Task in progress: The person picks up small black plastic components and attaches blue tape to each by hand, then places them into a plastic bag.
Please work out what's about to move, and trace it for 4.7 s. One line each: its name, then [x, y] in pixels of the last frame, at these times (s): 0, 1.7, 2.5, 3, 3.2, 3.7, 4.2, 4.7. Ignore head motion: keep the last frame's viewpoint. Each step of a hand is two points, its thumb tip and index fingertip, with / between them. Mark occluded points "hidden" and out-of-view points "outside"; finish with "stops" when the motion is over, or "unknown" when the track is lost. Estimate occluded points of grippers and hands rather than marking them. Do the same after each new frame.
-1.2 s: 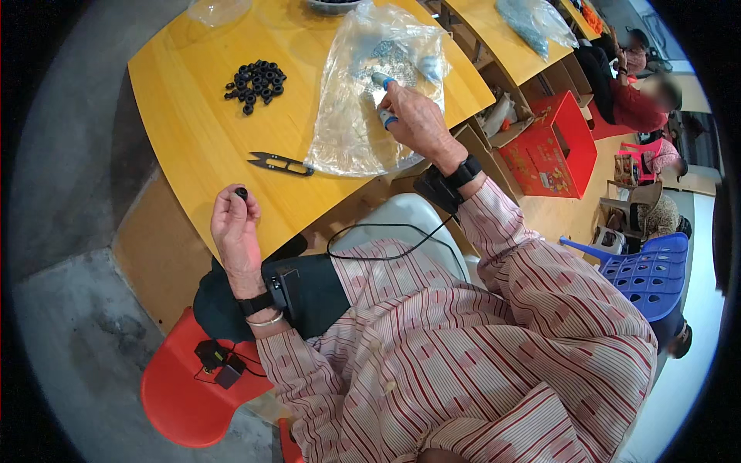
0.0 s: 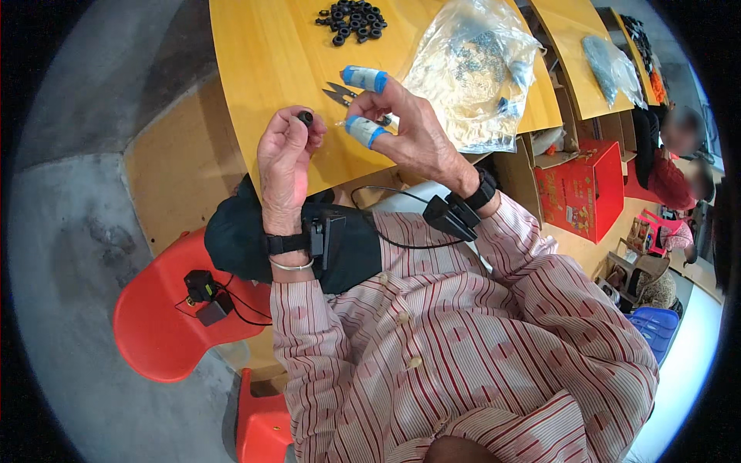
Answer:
small black plastic cap: [304, 118] hidden [305, 121] [305, 122] [305, 122] [289, 117] [270, 118] [268, 117]
left hand: [296, 119]/[308, 112] [299, 124]/[307, 131] [301, 127]/[307, 117] [301, 127]/[307, 117] [301, 127]/[305, 116] [286, 121]/[290, 112] [267, 120]/[267, 112] [268, 121]/[266, 112]
right hand: [357, 125]/[350, 75] [351, 155]/[336, 139] [387, 53]/[373, 38] [379, 42]/[371, 36] [374, 44]/[368, 38] [362, 62]/[358, 52] [290, 126]/[283, 117] [304, 126]/[297, 110]

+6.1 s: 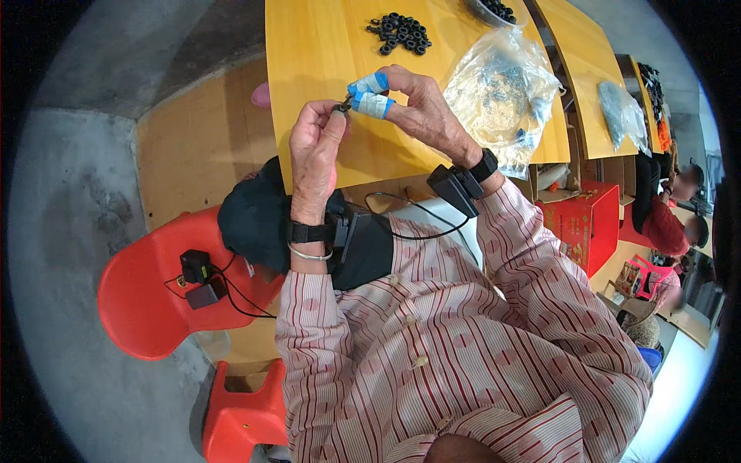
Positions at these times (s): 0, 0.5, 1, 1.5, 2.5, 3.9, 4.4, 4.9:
small black plastic cap: [339, 109] [344, 110] [346, 114] [348, 117] [367, 149] [378, 171] [375, 167] [380, 155]
small black plastic ring: [348, 101] [351, 105] [349, 107] [347, 110] [364, 133] [377, 156] stops
left hand: [340, 113]/[340, 106] [348, 115]/[345, 107] [350, 117]/[348, 110] [345, 121]/[348, 114] [346, 147]/[362, 136] [351, 165]/[377, 162] [364, 155]/[369, 167] [362, 137]/[376, 145]
right hand: [362, 105]/[358, 93] [368, 109]/[369, 93] [367, 114]/[376, 98] [371, 124]/[374, 102] [381, 161]/[375, 127] [380, 194]/[370, 142] [380, 189]/[376, 141] [379, 179]/[384, 129]

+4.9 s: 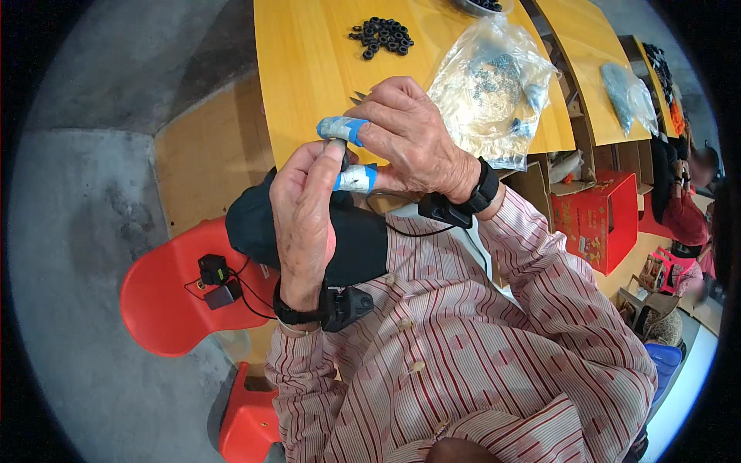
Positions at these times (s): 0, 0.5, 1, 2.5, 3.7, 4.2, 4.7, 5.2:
small black plastic cap: [350, 159] [353, 161] [353, 162] [345, 192] hidden hidden hidden hidden
left hand: [327, 145]/[346, 150] [336, 148]/[353, 154] [331, 158]/[348, 156] [371, 224]/[331, 154] [352, 127]/[358, 123] [350, 125]/[360, 125] stops
right hand: [353, 181]/[352, 134] [358, 181]/[361, 137] [364, 180]/[366, 139] [360, 211]/[355, 169] [560, 202]/[560, 197] [578, 145]/[582, 132] [437, 69]/[426, 53] [386, 62]/[364, 50]

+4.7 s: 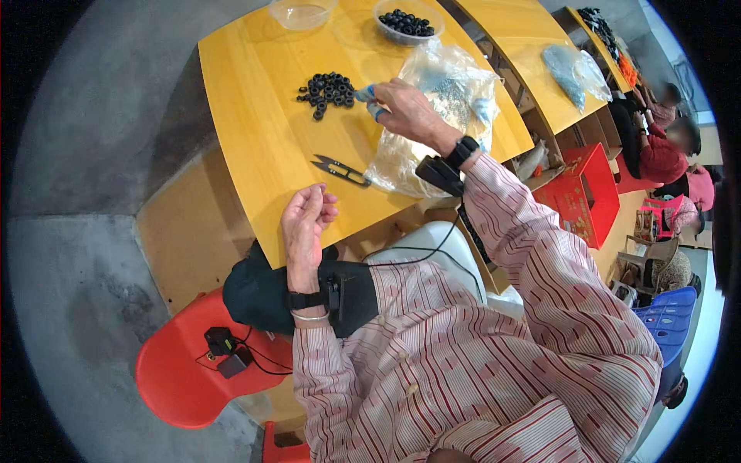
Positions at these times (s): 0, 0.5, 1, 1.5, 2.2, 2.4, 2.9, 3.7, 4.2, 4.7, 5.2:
small black plastic cap: hidden hidden hidden [302, 191] [297, 196] [297, 194] [297, 197] [298, 196] [302, 195] [310, 193] [324, 198]
left hand: [315, 190]/[323, 188] [316, 188]/[324, 186] [306, 185]/[313, 178] [291, 190]/[292, 174] [286, 197]/[300, 186] [289, 200]/[298, 185] [292, 200]/[297, 188] [296, 200]/[300, 190] [296, 198]/[302, 186] [306, 200]/[309, 181] [322, 203]/[321, 184]
right hand: [380, 111]/[368, 98] [333, 117]/[311, 110] [322, 140]/[306, 125] [315, 189]/[294, 154] [341, 198]/[330, 182] [344, 196]/[333, 181] [396, 174]/[387, 159] [443, 144]/[444, 130] [440, 138]/[445, 127] [385, 172]/[373, 135] [355, 196]/[344, 178]

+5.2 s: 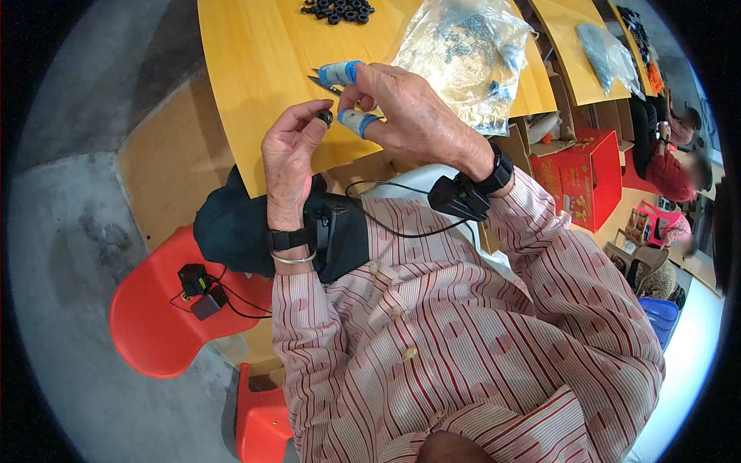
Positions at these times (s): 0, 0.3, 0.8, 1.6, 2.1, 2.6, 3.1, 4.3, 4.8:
small black plastic cap: [324, 117] [328, 116] [320, 115] [324, 120] [325, 117] [324, 113] [294, 103] [302, 111] [317, 112]
small black plastic ring: hidden hidden hidden hidden hidden hidden [309, 100] [316, 101] [324, 106]
left hand: [321, 122]/[322, 102] [328, 120]/[330, 102] [312, 114]/[322, 102] [326, 125]/[322, 112] [333, 124]/[326, 110] [331, 118]/[324, 106] [302, 105]/[292, 98] [304, 114]/[298, 103] [322, 120]/[314, 102]
right hand: [363, 117]/[353, 94] [359, 117]/[350, 92] [361, 108]/[333, 74] [356, 134]/[331, 109] [325, 16]/outside [316, 18]/[299, 3] [341, 96]/[305, 72] [332, 100]/[318, 58] [343, 96]/[311, 68]

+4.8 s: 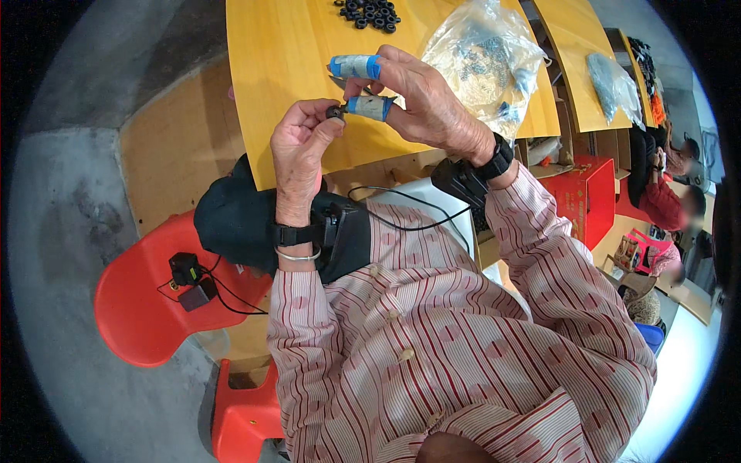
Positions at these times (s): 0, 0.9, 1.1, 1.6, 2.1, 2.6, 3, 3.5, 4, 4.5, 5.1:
small black plastic cap: [335, 113] [341, 113] [342, 114] [348, 115] [348, 116] [347, 118] [341, 119] [331, 121] [336, 146] [340, 163] [345, 158]
small black plastic ring: [345, 108] [348, 102] [348, 105] hidden hidden hidden hidden [328, 109] [333, 132] [340, 146] hidden
left hand: [339, 121]/[333, 103] [344, 120]/[341, 104] [345, 121]/[341, 105] [351, 121]/[348, 108] [352, 123]/[349, 109] [353, 123]/[349, 111] [347, 122]/[351, 111] [320, 122]/[330, 110] [314, 149]/[335, 135] [314, 162]/[343, 152] [341, 166]/[340, 149]
right hand: [364, 101]/[339, 69] [377, 95]/[356, 74] [384, 96]/[361, 82] [384, 96]/[360, 89] [379, 96]/[358, 84] [374, 100]/[354, 89] [377, 99]/[342, 83] [364, 119]/[350, 85] [349, 122]/[315, 98] [363, 151]/[323, 114] [362, 152]/[329, 117]

